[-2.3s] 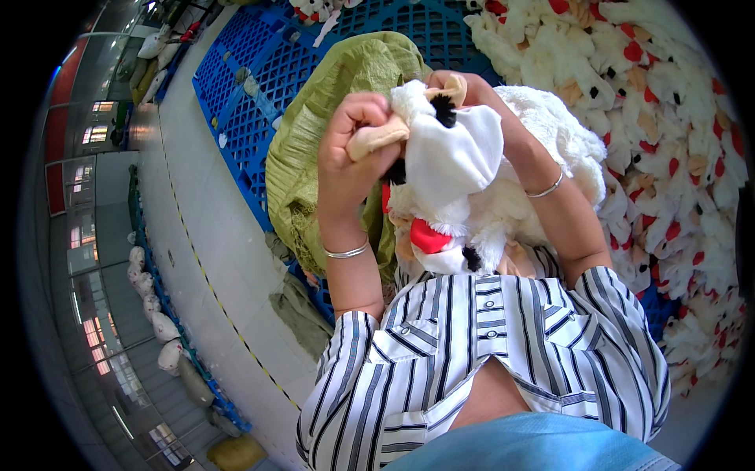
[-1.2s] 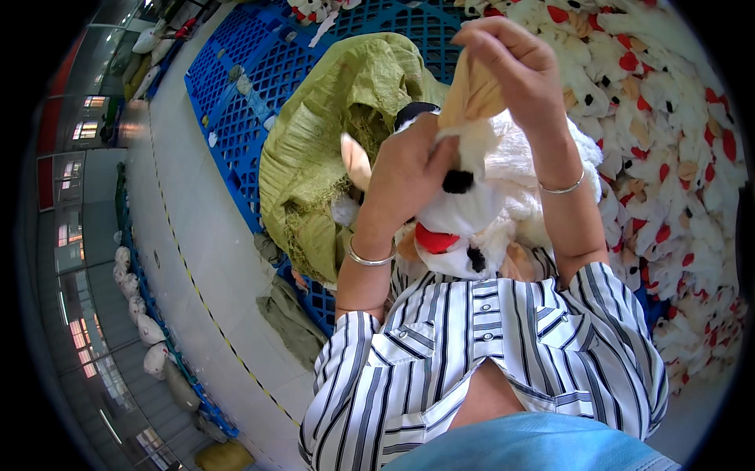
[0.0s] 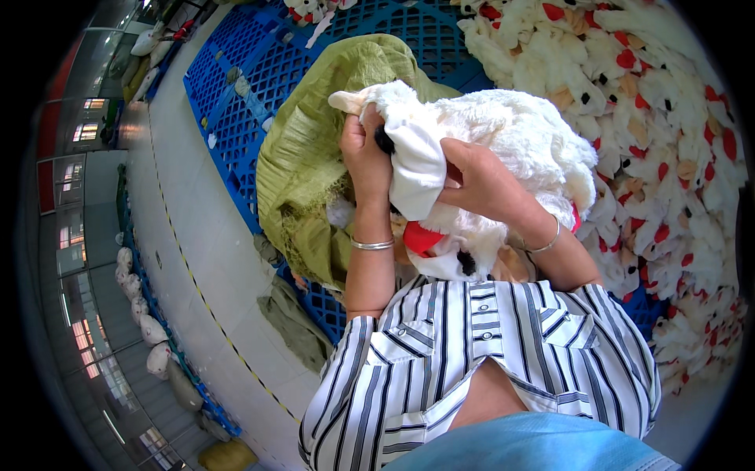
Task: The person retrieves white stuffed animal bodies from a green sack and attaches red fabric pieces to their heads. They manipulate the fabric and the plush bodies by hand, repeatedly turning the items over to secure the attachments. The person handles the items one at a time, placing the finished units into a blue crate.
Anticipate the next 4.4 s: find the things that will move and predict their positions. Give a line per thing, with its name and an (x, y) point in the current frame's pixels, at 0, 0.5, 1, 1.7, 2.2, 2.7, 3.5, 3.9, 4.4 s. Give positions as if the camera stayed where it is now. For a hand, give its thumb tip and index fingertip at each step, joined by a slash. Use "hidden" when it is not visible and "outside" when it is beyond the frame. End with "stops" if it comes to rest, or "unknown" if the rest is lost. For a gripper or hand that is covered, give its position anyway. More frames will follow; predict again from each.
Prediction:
white plush lamb skin: (484, 135) (447, 131) (459, 146) (461, 162) (461, 156) (475, 161) (472, 163) (470, 158) (465, 152)
left hand: (375, 104)/(384, 97) (361, 60)/(358, 71) (393, 175)/(380, 144) (400, 134)/(398, 118) (404, 129)/(403, 115) (401, 123)/(396, 113) (394, 110)/(387, 108) (420, 122)/(403, 103) (380, 120)/(365, 127)
right hand: (438, 186)/(444, 168) (492, 69)/(465, 97) (460, 122)/(459, 120) (432, 124)/(433, 107) (428, 91)/(431, 94) (420, 122)/(425, 105) (425, 127)/(426, 142) (442, 96)/(425, 101) (431, 90)/(428, 77)

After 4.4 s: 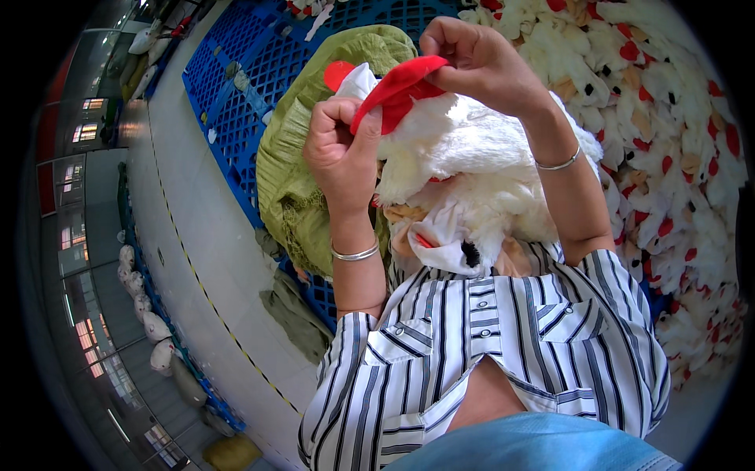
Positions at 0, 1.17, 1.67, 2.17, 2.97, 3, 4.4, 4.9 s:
white plush lamb skin: (466, 141) (399, 73) (425, 151) (437, 160) (438, 171) (438, 171) (418, 155) (415, 160)
left hand: (375, 109)/(359, 116) (191, 136)/(181, 121) (344, 82)/(339, 79) (396, 100)/(386, 68) (404, 118)/(399, 108) (401, 117)/(397, 109) (318, 105)/(313, 96) (312, 95)/(310, 84)

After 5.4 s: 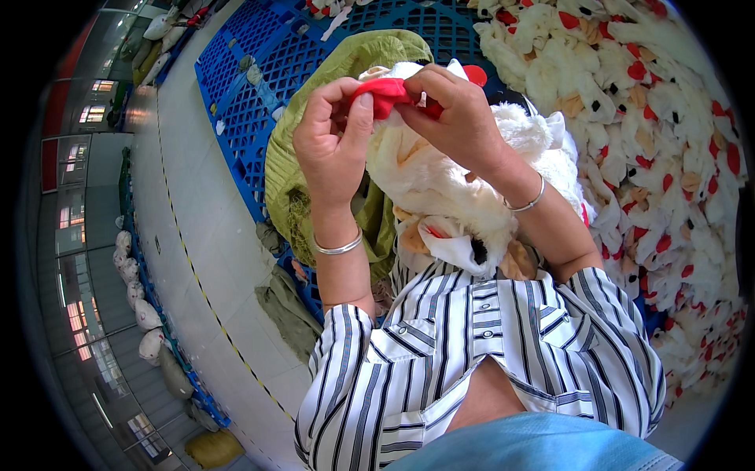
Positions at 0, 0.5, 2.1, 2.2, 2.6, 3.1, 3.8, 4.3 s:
white plush lamb skin: (490, 241) (490, 241) (490, 241) (490, 241) (496, 195) (471, 152) (449, 133) (366, 188)
left hand: (369, 97)/(364, 87) (393, 110)/(393, 99) (269, 143)/(279, 140) (285, 138)/(296, 135) (306, 139)/(317, 136) (401, 204)/(408, 131) (355, 145)/(357, 118) (348, 176)/(304, 141)
right hand: (404, 111)/(411, 97) (419, 105)/(411, 95) unknown

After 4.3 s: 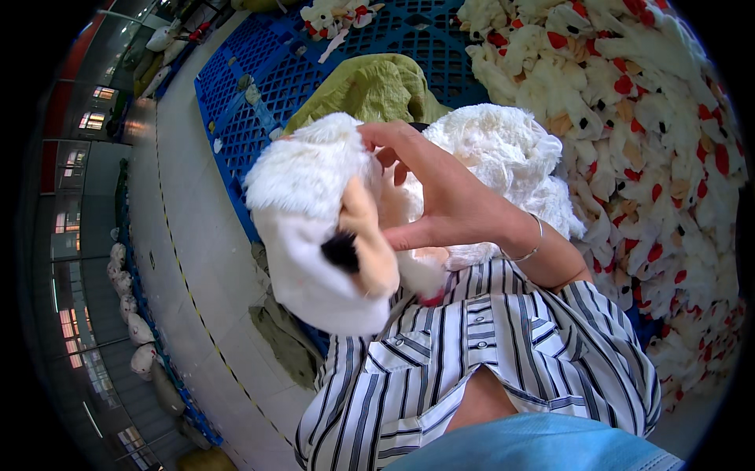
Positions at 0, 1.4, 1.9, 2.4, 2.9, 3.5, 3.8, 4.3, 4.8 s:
white plush lamb skin: (372, 200) (438, 199) (438, 193) (453, 180) (462, 177) (455, 166) (448, 159) (445, 158) (439, 167)
left hand: (349, 194)/(310, 161) (321, 197)/(324, 195) (387, 133)/(390, 136) (374, 120)/(386, 121) (387, 119)/(391, 107) (400, 126)/(386, 111) (392, 182)/(373, 162) (335, 166)/(329, 147) (286, 204)/(281, 174)
right hand: (379, 249)/(359, 136) (462, 94)/(458, 99) (436, 111)/(425, 111) (412, 167)/(414, 150) (424, 156)/(428, 172) (475, 126)/(458, 120) (506, 173)/(508, 150) (520, 130)/(516, 125) (553, 112)/(549, 108)

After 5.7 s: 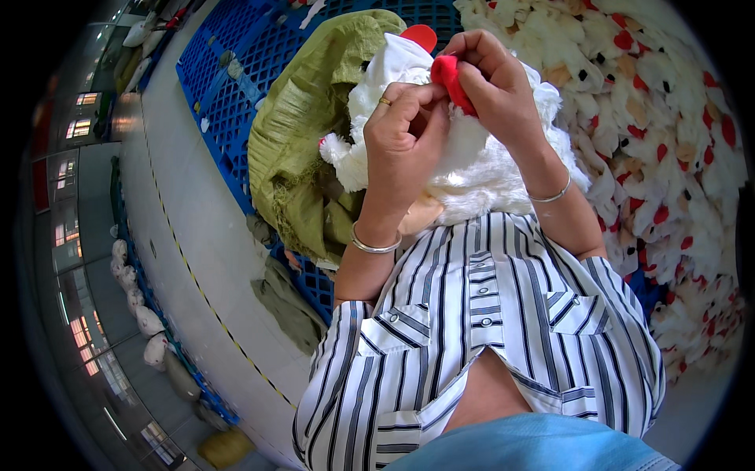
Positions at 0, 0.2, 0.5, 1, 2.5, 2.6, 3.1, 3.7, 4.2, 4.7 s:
white plush lamb skin: (436, 124) (448, 122) (449, 129) (449, 135) (446, 131) (434, 125) (445, 137) (454, 135) (460, 101) (450, 100)
left hand: (445, 107)/(446, 95) (447, 105)/(443, 92) (427, 106)/(424, 99) (431, 110)/(436, 99) (430, 109)/(427, 106) (401, 96)/(397, 91) (436, 89)/(430, 78) (431, 95)/(439, 95) (370, 153)/(364, 137) (306, 119)/(316, 115)
right hand: (458, 65)/(450, 56) (454, 76)/(454, 64) (458, 83)/(458, 73) (463, 90)/(451, 90) (475, 92)/(473, 87) (492, 75)/(491, 72) (471, 95)/(470, 81) (474, 92)/(486, 86) (598, 42)/(594, 41) (581, 38)/(571, 19)

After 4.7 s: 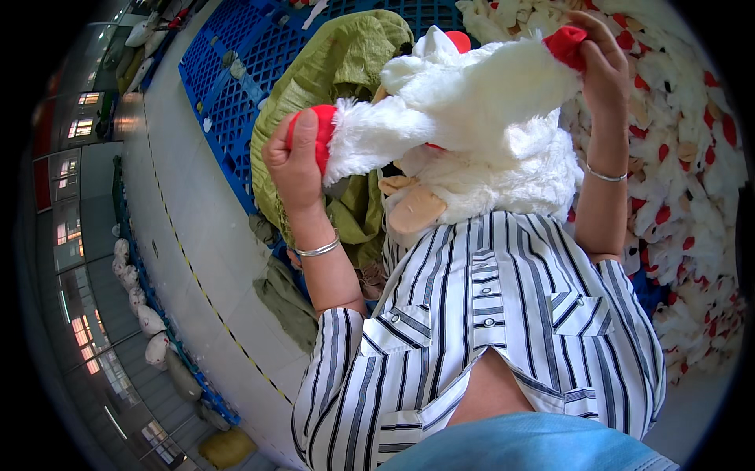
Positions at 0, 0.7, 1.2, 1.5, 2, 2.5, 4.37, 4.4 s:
white plush lamb skin: (448, 100) (370, 199) hidden hidden hidden hidden hidden hidden
white plush lamb skin: hidden hidden hidden hidden (451, 135) (423, 136) (434, 107) (434, 118)
bunch of white plush skins: (490, 177) (490, 177) (490, 177) (479, 175) (453, 176) (438, 168) (462, 185) (462, 185)
left hand: (307, 120)/(316, 116) (228, 112)/(240, 61) (261, 111)/(267, 90) (278, 106)/(286, 91) (339, 105)/(352, 94) (329, 131)/(335, 133) (396, 123)/(394, 104) (400, 126)/(403, 105)
right hand: (578, 36)/(568, 17) (448, 255)/(396, 214) unknown

